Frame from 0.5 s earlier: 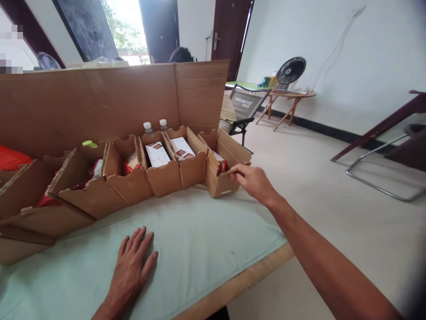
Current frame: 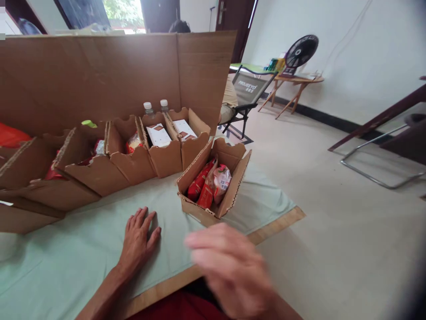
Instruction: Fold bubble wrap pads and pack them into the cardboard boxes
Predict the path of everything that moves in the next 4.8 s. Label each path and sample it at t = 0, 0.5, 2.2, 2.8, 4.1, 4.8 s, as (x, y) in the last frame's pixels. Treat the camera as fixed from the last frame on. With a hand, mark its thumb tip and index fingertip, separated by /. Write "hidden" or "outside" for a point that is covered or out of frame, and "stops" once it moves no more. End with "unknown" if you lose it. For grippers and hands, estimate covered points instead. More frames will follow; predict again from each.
cardboard box with red and pink snack packets: (213, 184) (208, 179) (209, 158) stops
clear bubble wrap sheet: hidden hidden outside outside (136, 249) (148, 226)
left hand: (154, 227)/(153, 213) (194, 222)/(179, 195) (50, 276)/(60, 255) outside (98, 238)/(107, 234) (134, 249)/(137, 230)

